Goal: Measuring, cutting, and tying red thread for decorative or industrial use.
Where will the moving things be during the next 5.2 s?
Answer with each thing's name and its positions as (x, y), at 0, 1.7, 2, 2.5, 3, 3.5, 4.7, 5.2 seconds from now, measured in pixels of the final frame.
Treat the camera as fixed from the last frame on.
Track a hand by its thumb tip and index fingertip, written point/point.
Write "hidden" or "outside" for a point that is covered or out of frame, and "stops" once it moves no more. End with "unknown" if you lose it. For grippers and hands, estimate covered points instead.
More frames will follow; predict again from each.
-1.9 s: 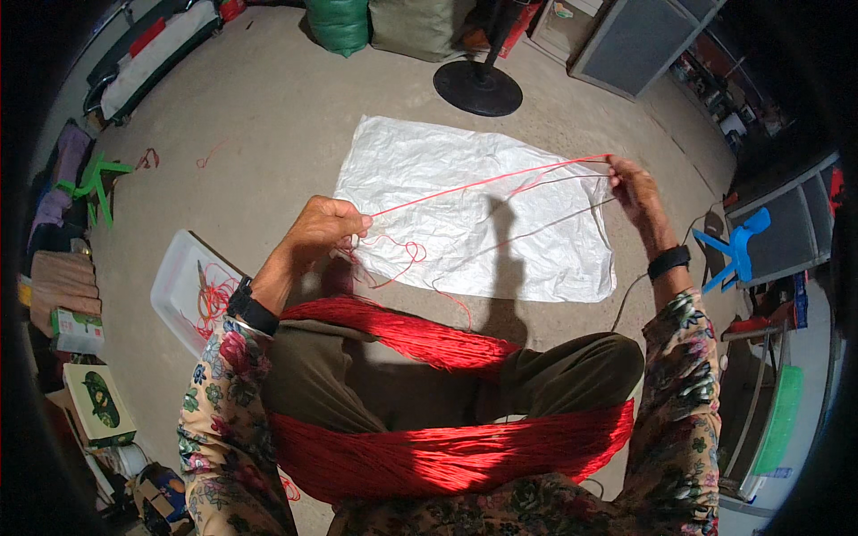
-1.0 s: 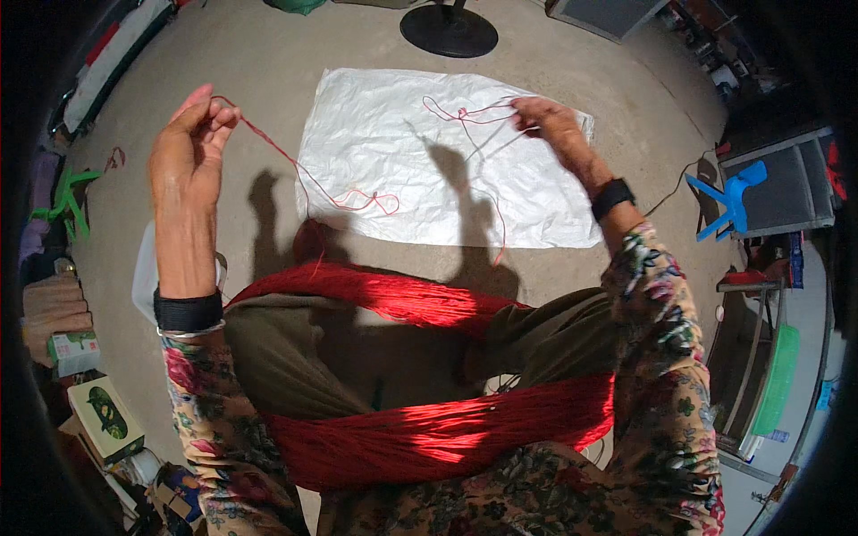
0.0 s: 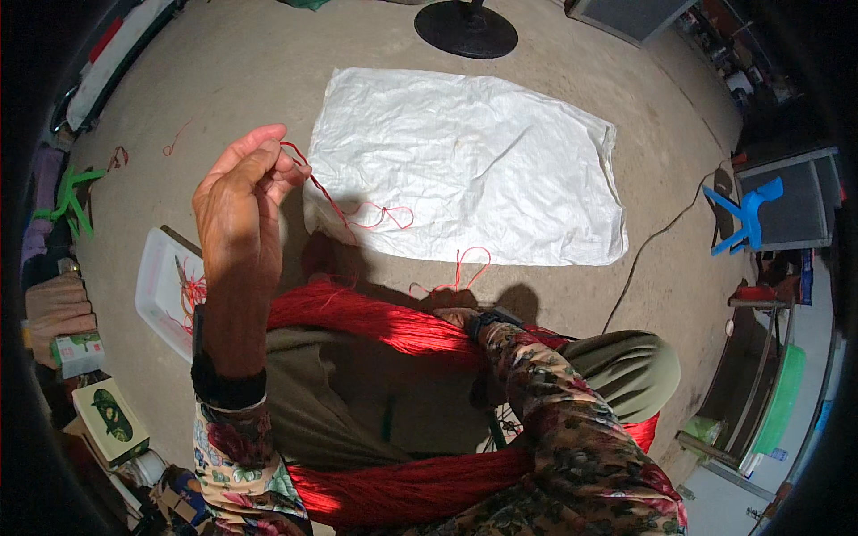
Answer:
long red thread strand: (328, 198) (362, 192) (345, 202) (319, 204) (79, 414) (81, 400) hidden hidden
short red thread piece: (463, 272) (445, 294) (452, 282) stops
left hand: (266, 143)/(276, 131) (295, 150)/(315, 139) (280, 161)/(299, 152) (270, 137)/(289, 129) unknown
right hand: (436, 322)/(438, 323) (436, 316)/(438, 313) (434, 310)/(437, 306) (452, 248)/(447, 243) (122, 318)/(117, 226) (117, 386)/(102, 319) unknown

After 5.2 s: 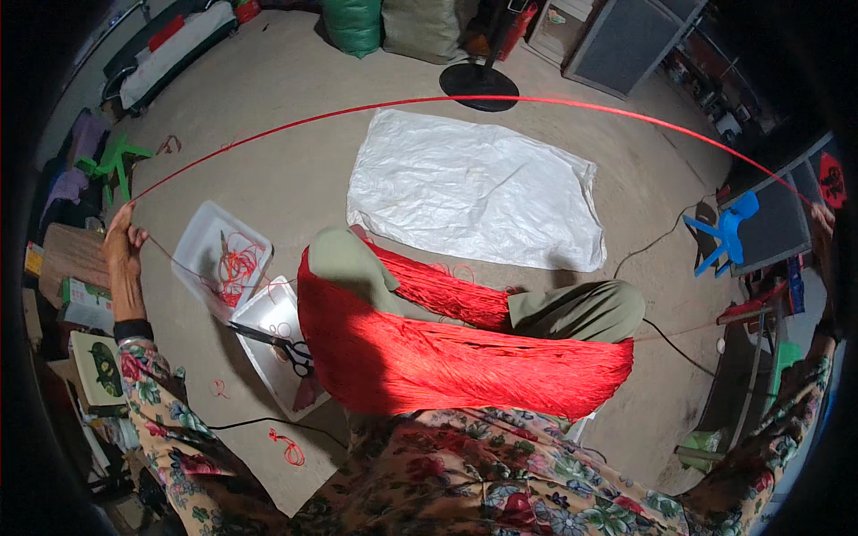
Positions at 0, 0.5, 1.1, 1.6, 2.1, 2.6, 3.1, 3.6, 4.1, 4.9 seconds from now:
long red thread strand: (476, 98) (742, 87) (518, 238) (542, 184) (540, 215) (566, 218) (570, 225) (568, 218) (568, 217) (567, 209)
short red thread piece: (463, 272) (463, 272) (463, 272) (463, 272) (463, 272) (463, 272) (464, 287) (468, 277) (458, 293) (457, 296)
left hand: (125, 205)/(131, 201) outside (424, 94)/(415, 80) (515, 157)/(510, 147) (415, 269)/(418, 261) (431, 290)/(444, 283) (420, 332)/(422, 332) (440, 289)/(441, 286) (436, 330)/(437, 335) (434, 286)/(434, 276)
right hand: (815, 210)/(812, 216) (831, 296)/(829, 292) (675, 198)/(670, 203) (591, 168)/(587, 170) (698, 204)/(693, 203) (682, 207)/(674, 205) (675, 207)/(667, 207) (663, 194)/(658, 195) (659, 193)/(653, 195) (651, 194)/(646, 197)

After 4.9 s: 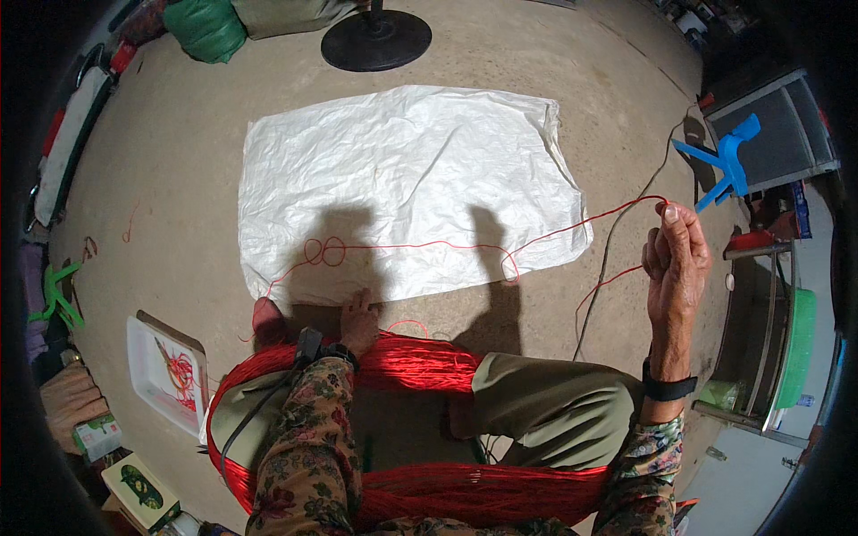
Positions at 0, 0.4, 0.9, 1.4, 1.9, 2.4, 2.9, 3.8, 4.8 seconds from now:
long red thread strand: (509, 255) (504, 263) (506, 305) (515, 295) (554, 336) (474, 364) (536, 233) (389, 64) (141, 219)
left hand: (374, 326)/(372, 310) (367, 320)/(362, 299) (359, 347)/(353, 342) (388, 266)/(387, 260) (542, 359)/(522, 364) (181, 180)/(194, 191) (234, 189)/(244, 200) (361, 317)/(401, 258) (111, 339)/(117, 337)
right hand: (671, 209)/(660, 209) (666, 208)/(654, 208) (661, 201)/(651, 200) (619, 212)/(607, 214) (589, 343)/(577, 336) (630, 438)/(620, 438) (691, 287)/(683, 285) unknown

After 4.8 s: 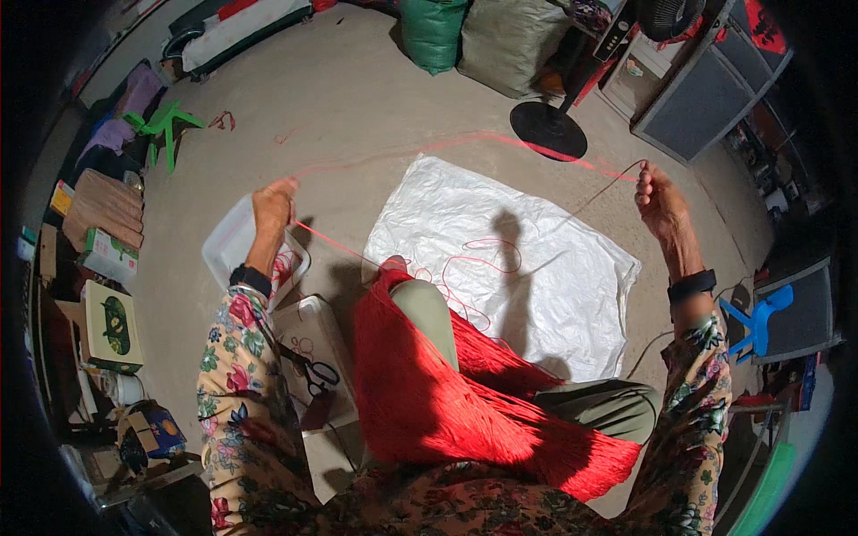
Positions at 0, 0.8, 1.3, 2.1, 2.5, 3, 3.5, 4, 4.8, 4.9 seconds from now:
long red thread strand: (469, 135) (481, 145) (433, 140) (393, 196) (397, 220) (393, 230) (382, 225) (406, 192) (487, 216) (488, 214)
left hand: (291, 178)/(295, 182) (299, 125)/(306, 125) (230, 86)/(240, 85) (408, 45)/(416, 57) (344, 151)/(356, 155) (422, 315)/(416, 315) (393, 334)/(382, 341) (384, 330)/(378, 337) (393, 367)/(385, 356) (393, 380)/(383, 362)
right hand: (651, 162)/(644, 164) (671, 171)/(664, 172) (667, 152)/(659, 152) (435, 211)/(434, 212) (404, 149)/(399, 182) (388, 147)/(382, 173) (379, 108)/(370, 136) (434, 36)/(415, 63) (581, 50)/(562, 61) (589, 43)/(569, 55)

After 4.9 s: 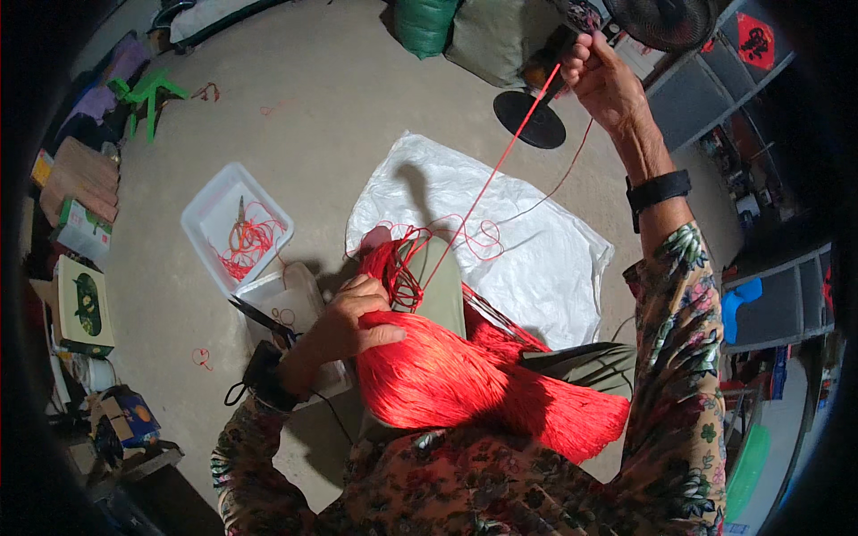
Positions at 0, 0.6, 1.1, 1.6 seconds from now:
large red thread skein: (449, 382) (461, 402) (460, 392) (450, 391)
long red thread strand: (493, 174) (515, 159) (526, 169) (524, 166)
left hand: (397, 335)/(385, 318) (360, 358)/(366, 343) (407, 269)/(411, 251) (395, 242)/(397, 248)
right hand: (598, 37)/(580, 44) (648, 60)/(640, 67) (659, 55)/(649, 64) (643, 70)/(634, 80)

